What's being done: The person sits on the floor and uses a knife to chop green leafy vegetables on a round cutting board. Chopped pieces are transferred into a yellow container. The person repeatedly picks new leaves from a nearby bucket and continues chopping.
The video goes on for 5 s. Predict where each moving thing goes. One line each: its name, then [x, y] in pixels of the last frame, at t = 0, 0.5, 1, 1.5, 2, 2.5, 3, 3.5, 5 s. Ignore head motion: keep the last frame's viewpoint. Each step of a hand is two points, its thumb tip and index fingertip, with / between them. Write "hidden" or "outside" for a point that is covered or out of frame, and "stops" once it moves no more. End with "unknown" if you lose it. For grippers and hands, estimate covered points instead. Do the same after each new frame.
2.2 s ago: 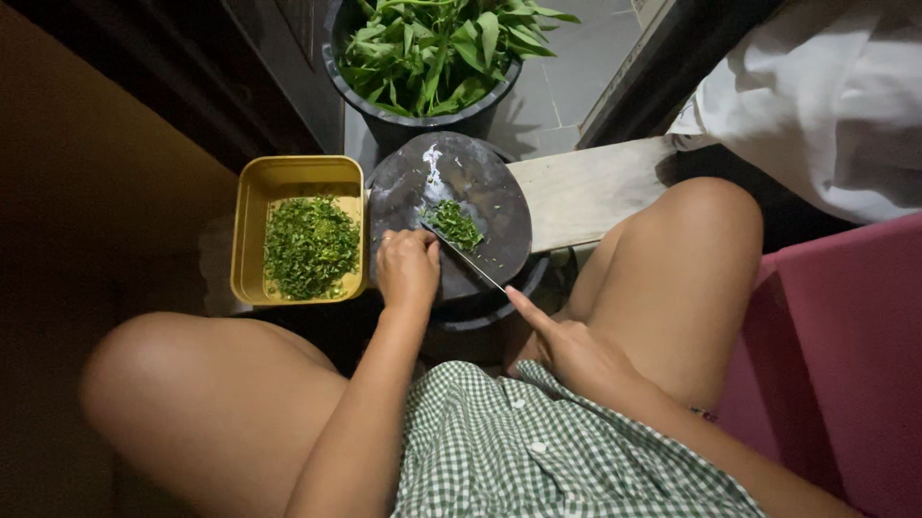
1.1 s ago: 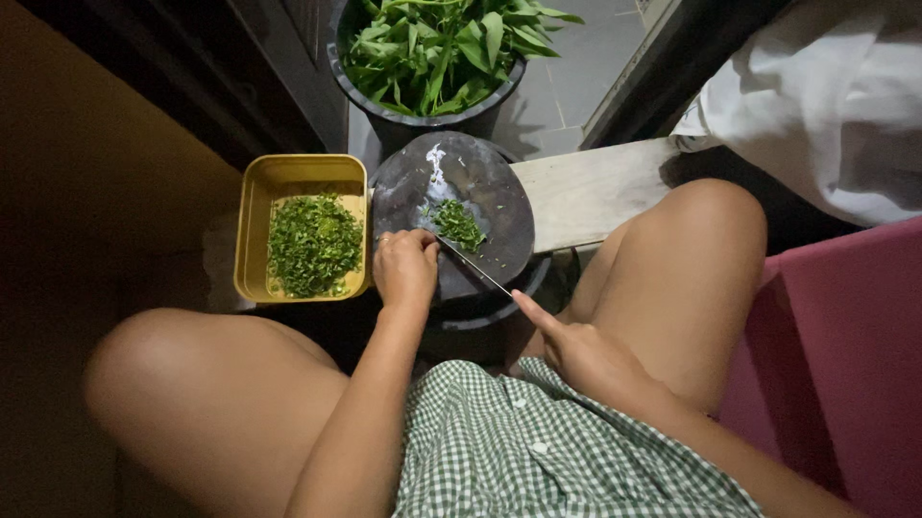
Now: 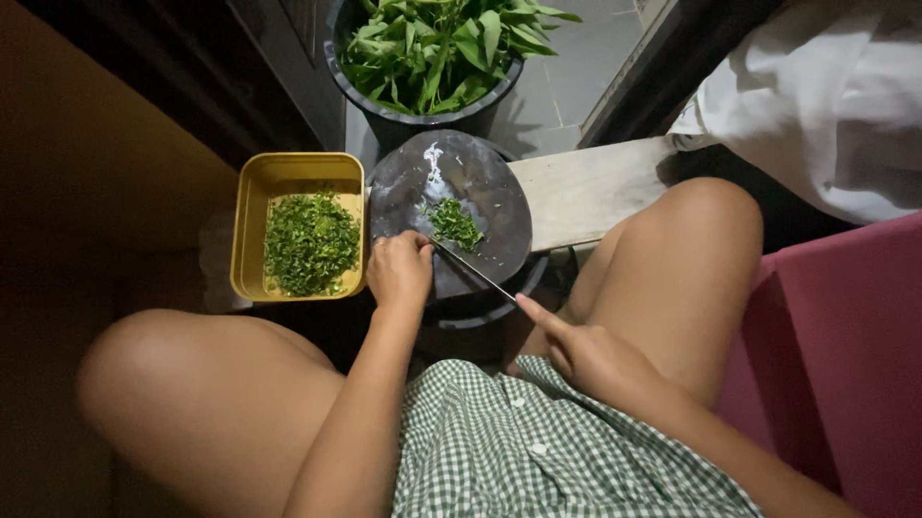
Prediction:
kitchen knife with black and red handle: [496, 285] [494, 279] [492, 275] [497, 282] [493, 270] [487, 275] [499, 281] [498, 281] [486, 268]
right hand: [553, 348]/[524, 290] [553, 336]/[526, 284] [548, 334]/[521, 281] [557, 347]/[529, 290] [548, 333]/[523, 280] [534, 336]/[510, 279] [554, 349]/[531, 290] [551, 344]/[529, 288] [536, 333]/[513, 275]

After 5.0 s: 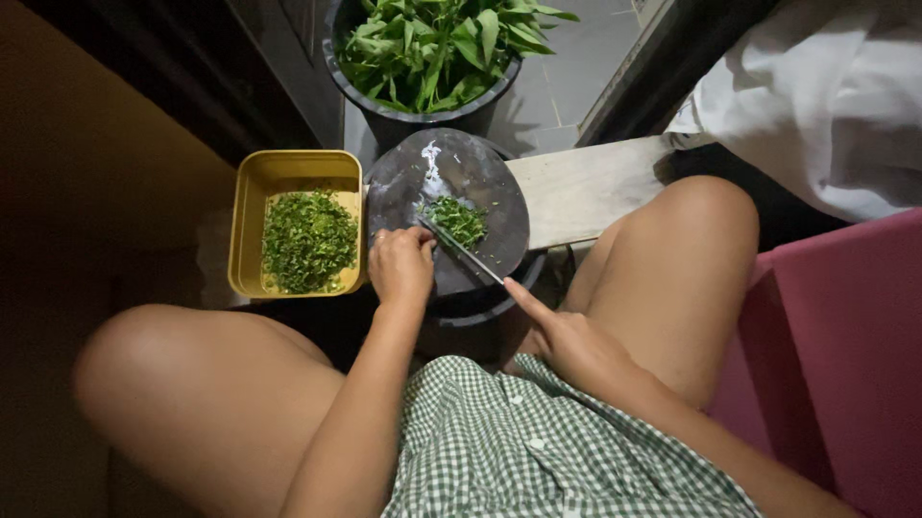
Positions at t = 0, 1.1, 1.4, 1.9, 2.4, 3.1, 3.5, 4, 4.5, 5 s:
kitchen knife with black and red handle: [484, 266] [504, 281] [496, 283] [493, 279] [487, 268] [494, 274] [495, 283] stops
right hand: [533, 330]/[511, 273] [565, 350]/[537, 290] [551, 347]/[528, 290] [552, 345]/[529, 289] [541, 331]/[518, 277] [546, 334]/[523, 281] [546, 349]/[525, 290] [550, 350]/[524, 292] [555, 351]/[523, 294] [544, 347]/[517, 291]

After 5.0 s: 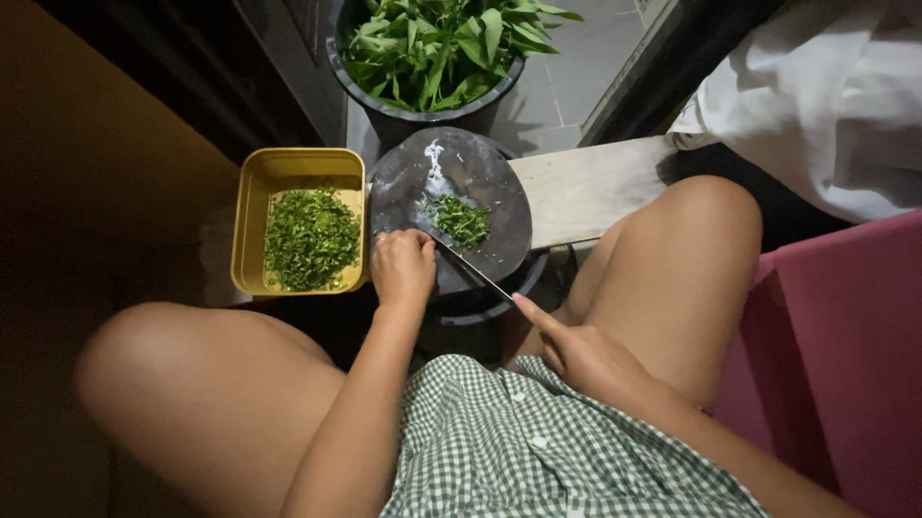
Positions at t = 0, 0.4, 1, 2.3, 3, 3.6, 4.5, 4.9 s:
kitchen knife with black and red handle: [493, 283] [492, 273] [499, 269] [525, 257] [507, 259] [480, 264] [494, 267] [475, 263]
small bunch of chopped greens: [460, 222] [460, 221] [456, 221] [465, 222] [434, 223] stops
left hand: [431, 243]/[425, 243] [429, 243]/[424, 241] [428, 234]/[429, 228] [463, 214]/[432, 181] [440, 232]/[415, 198] [440, 237]/[439, 227] [430, 232]/[430, 227] [430, 236]/[429, 232]
right hand: [546, 346]/[520, 290] [544, 333]/[522, 281] [541, 326]/[523, 270] [559, 318]/[555, 271] [538, 318]/[533, 264] [529, 332]/[507, 272] [547, 333]/[525, 278] [522, 328]/[502, 270]

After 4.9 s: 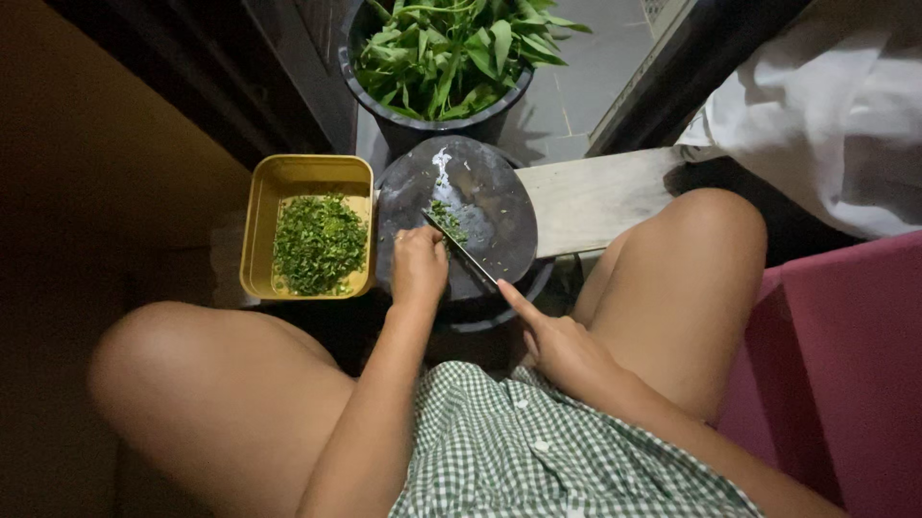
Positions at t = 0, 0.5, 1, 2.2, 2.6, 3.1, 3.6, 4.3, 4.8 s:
kitchen knife with black and red handle: [481, 270] [492, 284] [494, 283] [490, 291] [487, 281] [483, 276] [512, 273] [494, 277] [498, 269]
left hand: [437, 243]/[436, 239] [435, 248]/[435, 242] [435, 246]/[431, 242] [431, 254]/[423, 250] [423, 253]/[421, 247] [425, 248]/[421, 244] [456, 250]/[440, 222] [438, 247]/[430, 242] [438, 241]/[436, 231]
right hand: [528, 336]/[507, 278] [547, 348]/[521, 292] [546, 343]/[522, 290] [547, 349]/[522, 298] [535, 334]/[514, 285] [530, 330]/[508, 278] [565, 337]/[544, 281] [542, 339]/[525, 286] [538, 333]/[524, 277]

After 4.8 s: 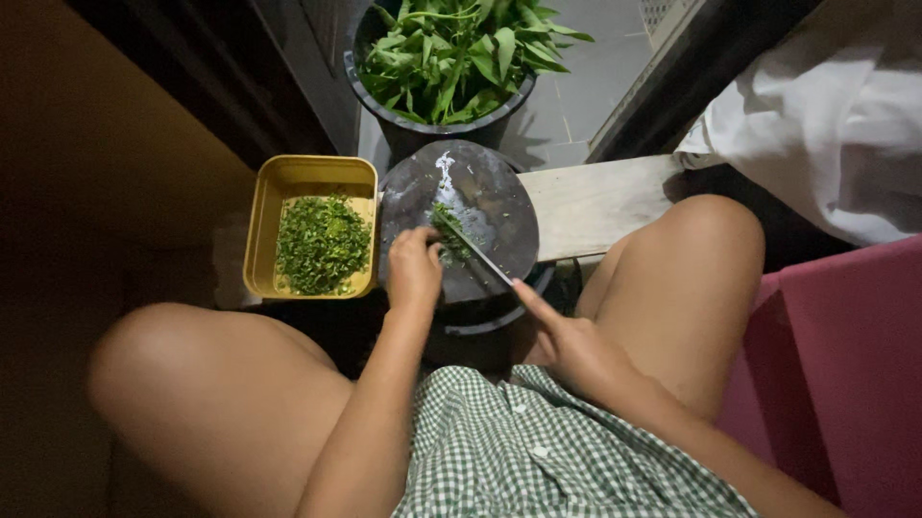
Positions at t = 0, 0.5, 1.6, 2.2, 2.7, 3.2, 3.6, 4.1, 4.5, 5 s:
kitchen knife with black and red handle: [497, 272] [492, 274] [511, 237] [504, 270] [418, 255] [382, 248] [387, 271] [486, 240] [522, 259] [522, 301]
left hand: [437, 243]/[434, 233] [445, 239]/[438, 236] [448, 246]/[413, 215] [453, 211]/[422, 188] [351, 178]/[337, 152] [298, 197]/[285, 183] [291, 194]/[286, 190] [395, 199]/[396, 180] [428, 200]/[429, 199] [452, 255]/[445, 229]
right hand: [536, 336]/[522, 280] [536, 330]/[517, 279] [536, 268]/[523, 229] [530, 306]/[523, 270] [440, 293]/[423, 250] [405, 278]/[391, 239] [417, 295]/[403, 264] [503, 272]/[500, 233] [542, 297]/[540, 258] [555, 345]/[539, 309]

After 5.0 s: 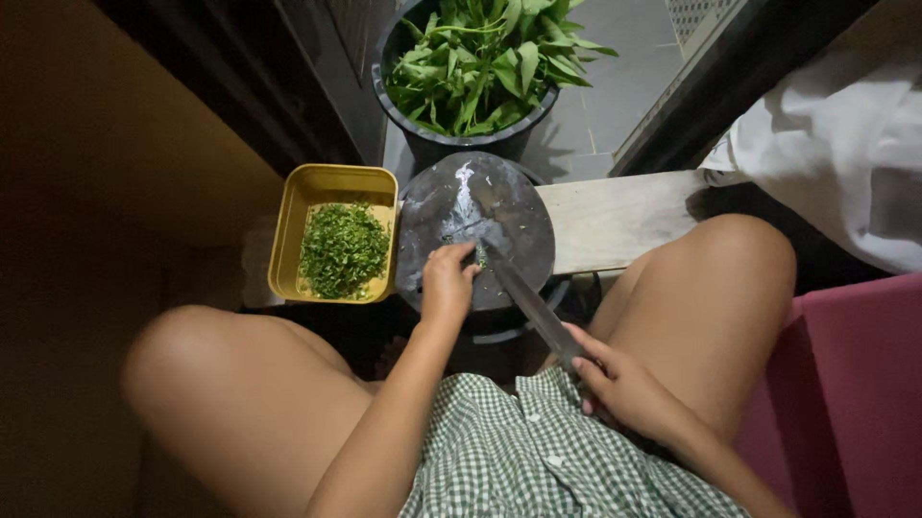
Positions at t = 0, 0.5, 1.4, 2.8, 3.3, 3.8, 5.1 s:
kitchen knife with black and red handle: [545, 319] [496, 302] [545, 277] [456, 276] [527, 240] [507, 263] [565, 283]
leafy green stalk: hidden hidden hidden hidden hidden [423, 239] [418, 260]
left hand: [476, 269]/[470, 244] [413, 225]/[411, 214] [456, 249]/[455, 244] [375, 243]/[365, 224] [456, 217]/[466, 203] [447, 237]/[430, 233] [468, 270]/[460, 264]
right hand: [578, 366]/[562, 328] [527, 337]/[509, 294] [567, 319]/[563, 280] [487, 318]/[474, 279] [542, 240]/[537, 256] [528, 268]/[520, 277] [586, 311]/[573, 286]

